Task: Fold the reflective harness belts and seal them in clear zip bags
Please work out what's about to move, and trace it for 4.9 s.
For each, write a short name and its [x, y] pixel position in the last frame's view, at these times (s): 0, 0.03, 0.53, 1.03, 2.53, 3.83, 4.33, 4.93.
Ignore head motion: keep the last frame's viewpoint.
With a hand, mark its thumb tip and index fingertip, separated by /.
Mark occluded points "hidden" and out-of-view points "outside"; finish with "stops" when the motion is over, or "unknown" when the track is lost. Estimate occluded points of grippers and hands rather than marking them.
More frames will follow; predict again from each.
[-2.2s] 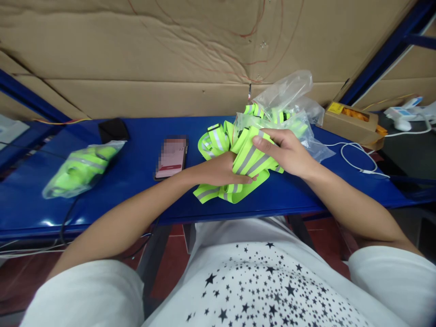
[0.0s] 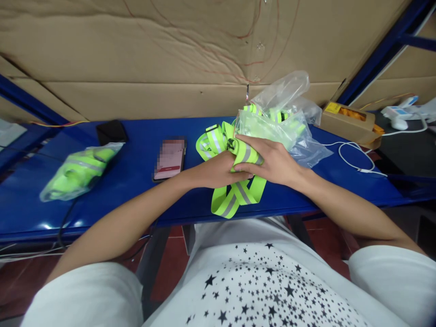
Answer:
neon reflective harness belt: [243, 165] [243, 165] [246, 169] [246, 170] [243, 167] [244, 164] [249, 152] [249, 152]
left hand: [251, 176]/[246, 177] [251, 176]/[246, 177] [256, 180]/[246, 181] [252, 177]/[248, 178] [251, 190]/[255, 183] [255, 181]/[256, 170] [255, 163]/[245, 158] [254, 163]/[247, 155]
right hand: [234, 171]/[232, 137] [234, 170]/[233, 137] [236, 167]/[232, 138] [236, 171]/[233, 143] [248, 129]/[244, 137] [239, 153]/[240, 132] [245, 145]/[246, 119] [245, 145]/[248, 118]

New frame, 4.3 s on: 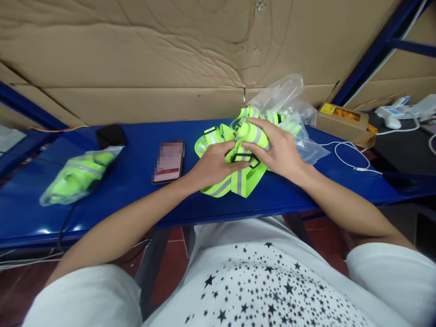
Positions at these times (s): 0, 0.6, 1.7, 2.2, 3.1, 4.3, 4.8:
neon reflective harness belt: [247, 153] [247, 153] [246, 160] [244, 156] [252, 154] [252, 170] [249, 168]
left hand: [252, 164]/[243, 159] [251, 164]/[245, 155] [250, 183]/[249, 164] [255, 180]/[256, 164] [253, 176]/[242, 158] [251, 184]/[256, 170] [258, 180]/[250, 156]
right hand: [242, 146]/[243, 120] [242, 146]/[245, 120] [241, 148]/[241, 136] [243, 160]/[238, 131] [251, 124]/[238, 143] unknown

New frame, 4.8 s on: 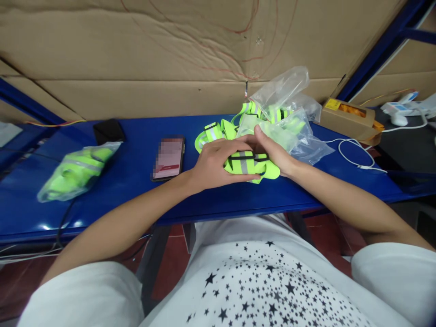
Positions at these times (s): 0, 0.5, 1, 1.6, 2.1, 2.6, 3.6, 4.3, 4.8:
neon reflective harness belt: [251, 165] [249, 164] [243, 155] [235, 153] stops
left hand: [260, 178]/[252, 153] [255, 175]/[257, 152] [257, 164]/[248, 140] [254, 144]/[240, 134] [246, 140]/[234, 130] [250, 150]/[238, 137] [250, 150]/[239, 132] [249, 150]/[240, 137] [250, 157]/[242, 136]
right hand: [256, 123]/[231, 147] [246, 128]/[231, 147] [256, 126]/[229, 143] [247, 140]/[235, 150] [235, 155]/[237, 154] [237, 174]/[236, 157] [234, 169]/[233, 150] [233, 170]/[235, 159] [231, 170]/[234, 149]

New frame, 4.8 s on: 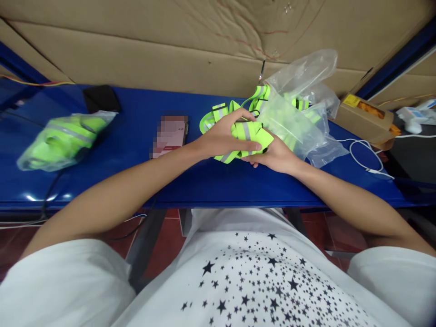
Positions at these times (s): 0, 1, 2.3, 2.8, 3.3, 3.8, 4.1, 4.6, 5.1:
neon reflective harness belt: [247, 139] [256, 119] [243, 134] [244, 137] [244, 130] [240, 120] [239, 126] [238, 124] [235, 121]
clear zip bag: [290, 118] [290, 118] [287, 104] [288, 77] [275, 76] [263, 76] [269, 86] [264, 92] [271, 100]
left hand: [262, 147]/[255, 123] [272, 130]/[247, 103] [246, 148]/[253, 108] [250, 149]/[246, 118] [251, 141]/[243, 111] [250, 123]/[230, 103] [248, 139]/[237, 110] [249, 124]/[238, 104] [244, 124]/[234, 92]
right hand: [239, 159]/[244, 136] [251, 132]/[253, 129] [265, 132]/[262, 122] [266, 125]/[261, 116] [270, 122]/[265, 112] [273, 128]/[276, 123] [267, 133]/[267, 128] [266, 126]/[271, 119] [261, 136]/[269, 127]

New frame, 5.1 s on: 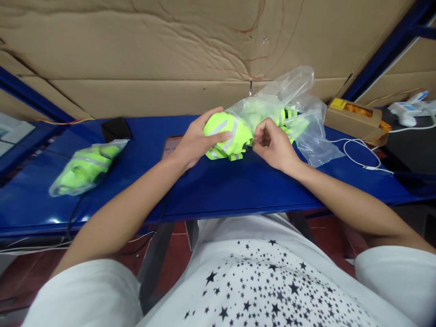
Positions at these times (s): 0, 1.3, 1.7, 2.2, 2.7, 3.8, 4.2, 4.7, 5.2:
neon reflective harness belt: [228, 135] [229, 124] [233, 128] [240, 146] [243, 154] [242, 163] [242, 159] [241, 155] [237, 167]
clear zip bag: [256, 114] [261, 129] [266, 136] [266, 165] [263, 170] [255, 184] [253, 181] [250, 176] [236, 196]
left hand: [235, 137]/[225, 111] [242, 128]/[214, 104] [245, 137]/[227, 110] [248, 156]/[247, 123] [242, 146]/[247, 122] [243, 154]/[246, 138] [184, 112]/[172, 133] [215, 127]/[221, 119] [238, 159]/[245, 145]
right hand: [253, 146]/[259, 137] [239, 153]/[246, 156] [233, 154]/[239, 150] [242, 158]/[242, 151] [238, 146]/[238, 152] [242, 137]/[235, 148] unknown

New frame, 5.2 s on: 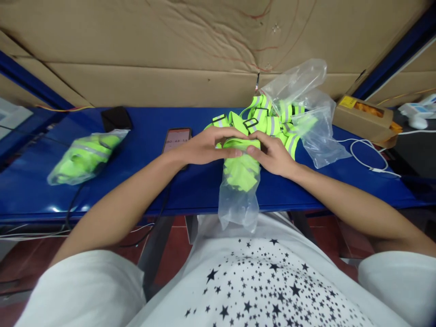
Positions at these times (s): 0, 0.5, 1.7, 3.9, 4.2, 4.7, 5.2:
neon reflective harness belt: [241, 163] [241, 171] [241, 178] [253, 159] [253, 154] [253, 182] [240, 145]
clear zip bag: [239, 193] [236, 200] [246, 201] [281, 189] [276, 184] [265, 209] [240, 153]
left hand: [244, 155]/[251, 140] [249, 156]/[249, 157] [250, 163]/[247, 161] [252, 156]/[254, 130] [245, 164]/[255, 132] [246, 177]/[261, 160] [234, 141]/[246, 135]
right hand: [244, 146]/[244, 144] [246, 146]/[250, 156] [242, 147]/[255, 156] unknown

